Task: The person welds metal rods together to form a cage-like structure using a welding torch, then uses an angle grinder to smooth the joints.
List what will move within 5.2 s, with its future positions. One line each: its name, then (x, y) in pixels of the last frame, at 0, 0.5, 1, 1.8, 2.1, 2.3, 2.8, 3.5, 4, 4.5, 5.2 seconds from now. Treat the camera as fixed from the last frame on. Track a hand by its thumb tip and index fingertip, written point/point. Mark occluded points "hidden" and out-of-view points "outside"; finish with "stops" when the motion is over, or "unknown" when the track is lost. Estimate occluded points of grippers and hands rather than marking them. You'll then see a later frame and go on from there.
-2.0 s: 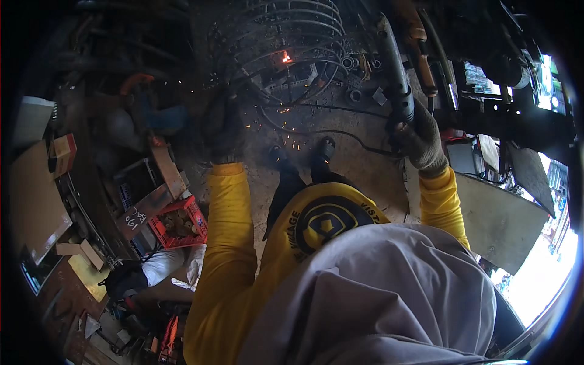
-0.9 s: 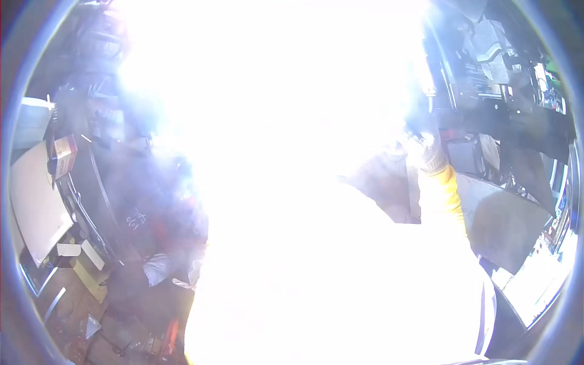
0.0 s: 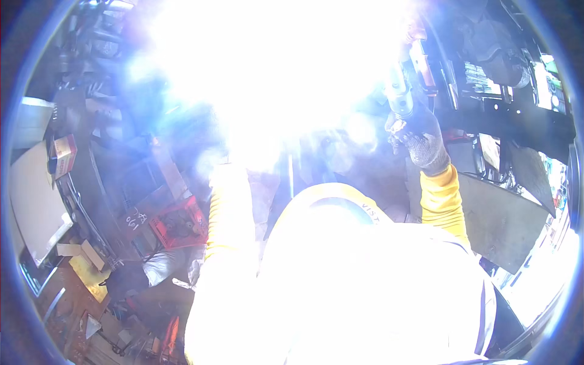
metal rod cage: (282, 48) (279, 46) (286, 49) (282, 50) (286, 51) (286, 49) (279, 47) (265, 45) (259, 43) (270, 45) (272, 46)
welding electrode holder with cable: (395, 80) (390, 71) (396, 70) (386, 66) (405, 69) (436, 72) (514, 109) (528, 122) (515, 92) (504, 86) (504, 92)
left hand: (230, 95)/(229, 85) (237, 100)/(233, 89) (229, 98)/(229, 88) (234, 100)/(231, 89) (235, 102)/(232, 92) (234, 100)/(233, 92) (226, 95)/(225, 85) (222, 98)/(218, 89) (222, 100)/(215, 90) (227, 95)/(214, 89) (209, 94)/(240, 77)
right hand: (394, 124)/(390, 98) (397, 121)/(392, 105) (399, 120)/(394, 94) (393, 118)/(390, 98) (401, 117)/(399, 89) (416, 114)/(421, 88) (499, 129)/(493, 118) (510, 125)/(514, 126) (517, 82)/(515, 91) (497, 74)/(503, 88) (360, 65)/(328, 70)

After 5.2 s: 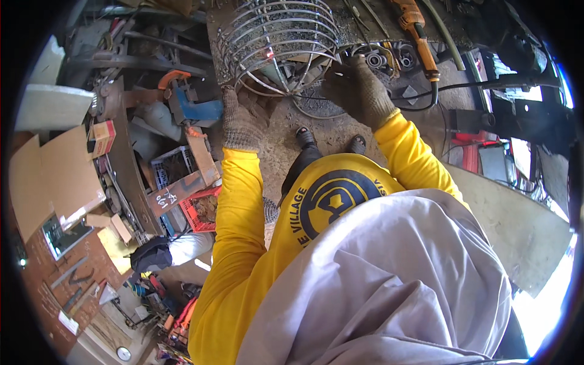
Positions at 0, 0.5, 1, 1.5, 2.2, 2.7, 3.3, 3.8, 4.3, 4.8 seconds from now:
left hand: (224, 88)/(252, 73) (231, 88)/(260, 75) (228, 90)/(258, 77) (230, 85)/(259, 74) (247, 86)/(262, 77) (250, 86)/(259, 78) (236, 83)/(258, 72) (232, 86)/(254, 74) (233, 85)/(253, 76) (245, 114)/(257, 110)
right hand: (360, 56)/(333, 63) (354, 59)/(324, 55) (349, 61)/(325, 59) (350, 59)/(324, 56) (357, 60)/(329, 59) (355, 56)/(322, 55) (349, 57)/(322, 57) (340, 58)/(325, 60) (341, 58)/(321, 59) (374, 88)/(347, 90)

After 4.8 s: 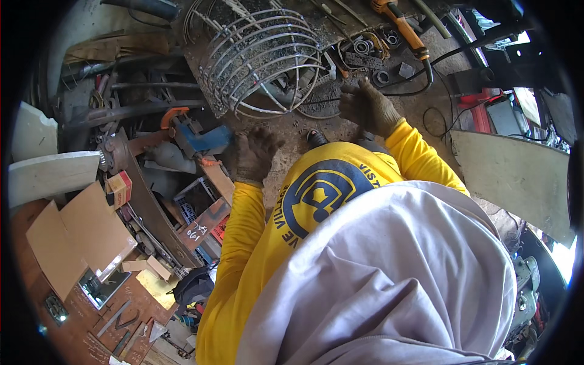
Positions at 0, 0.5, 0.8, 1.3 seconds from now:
left hand: (251, 137)/(262, 129) (282, 188)/(280, 184) (297, 170)/(296, 171) (302, 190)/(304, 186)
right hand: (367, 81)/(342, 90) (378, 117)/(374, 120) (362, 118)/(359, 116) (369, 115)/(366, 117)

